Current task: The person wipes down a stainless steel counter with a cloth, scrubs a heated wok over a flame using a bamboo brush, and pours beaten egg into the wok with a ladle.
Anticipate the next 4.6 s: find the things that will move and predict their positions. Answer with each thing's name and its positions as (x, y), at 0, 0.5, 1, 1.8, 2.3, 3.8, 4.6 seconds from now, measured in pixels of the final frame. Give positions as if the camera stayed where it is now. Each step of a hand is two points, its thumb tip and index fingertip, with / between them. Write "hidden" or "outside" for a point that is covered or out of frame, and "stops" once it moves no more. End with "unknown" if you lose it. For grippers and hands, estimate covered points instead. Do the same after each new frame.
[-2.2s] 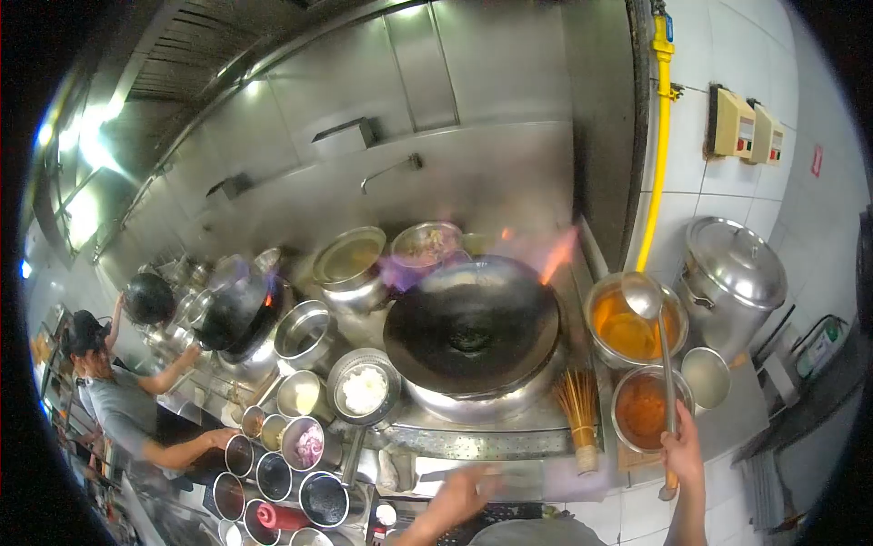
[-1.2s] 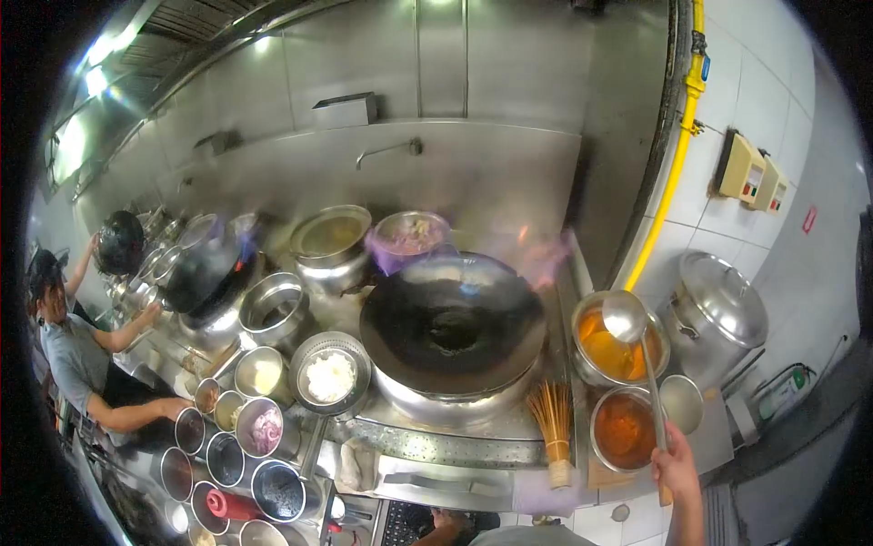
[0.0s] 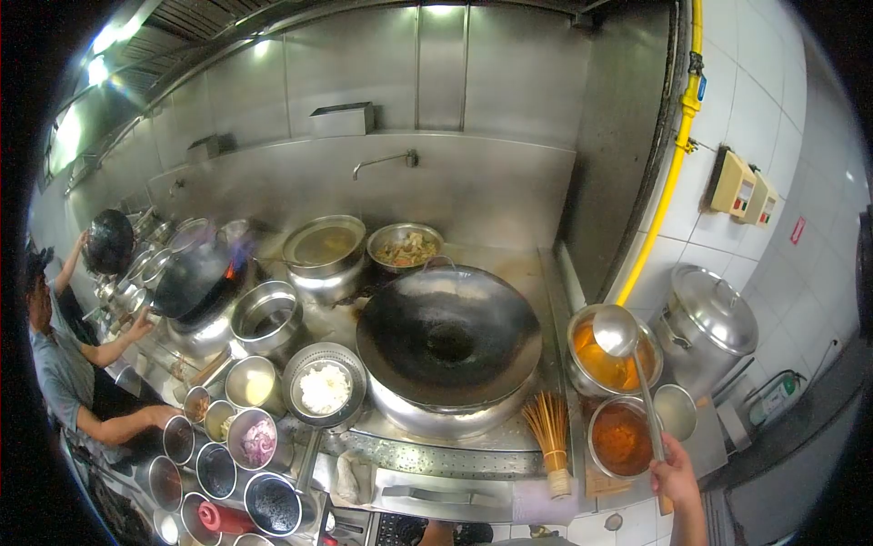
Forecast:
long steel ladle with wooden handle: (645, 390) (647, 392) (553, 357) outside hidden hidden hidden
left hand: (463, 501)/(454, 496) (463, 502)/(454, 499) outside unknown
right hand: (652, 467)/(661, 434) (652, 469)/(662, 438) (590, 428)/(583, 401) unknown

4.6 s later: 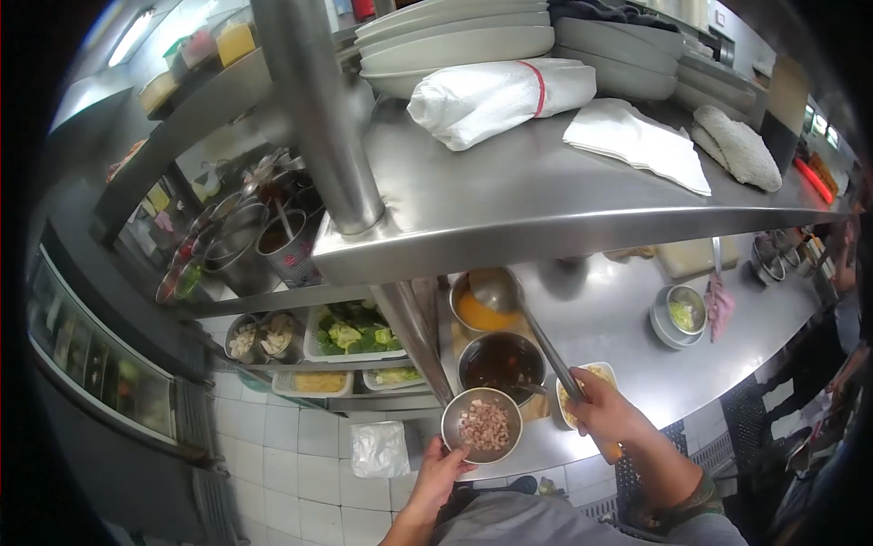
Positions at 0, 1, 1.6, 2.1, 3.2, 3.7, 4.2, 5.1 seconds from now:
long steel ladle with wooden handle: (544, 347) (530, 343) (547, 353) (558, 361) outside hidden hidden hidden
small steel bowl for diced meat: (482, 425) (480, 428) (487, 424) (495, 409) (683, 450) hidden hidden hidden
left hand: (466, 447)/(460, 437) (463, 447)/(458, 438) (470, 445)/(463, 434) (480, 435)/(472, 421) (663, 458)/(663, 430) unknown
right hand: (571, 408)/(572, 373) (556, 366)/(553, 367) (591, 401)/(571, 383) (591, 400)/(582, 392) unknown

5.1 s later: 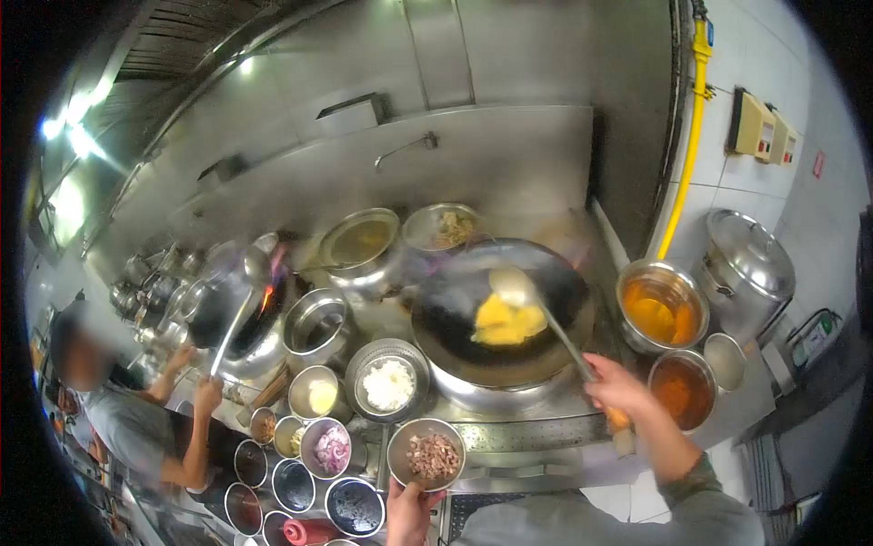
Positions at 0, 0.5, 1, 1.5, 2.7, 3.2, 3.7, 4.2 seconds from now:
long steel ladle with wooden handle: (559, 334) (545, 344) (565, 343) (560, 331) (584, 335) (550, 368) stops
small steel bowl for diced meat: (426, 455) (424, 452) (412, 450) (422, 432) (448, 307) outside hidden hidden
left hand: (421, 483)/(410, 461) (420, 482)/(407, 458) (408, 478)/(398, 458) (418, 459)/(406, 438) (452, 325)/(441, 314) outside unknown
right hand: (586, 391)/(582, 361) (582, 396)/(574, 370) (600, 402)/(594, 372) (589, 394)/(586, 363) (635, 383)/(622, 357) (509, 517)/(505, 513) (553, 538)/(549, 531) (510, 511)/(509, 502)

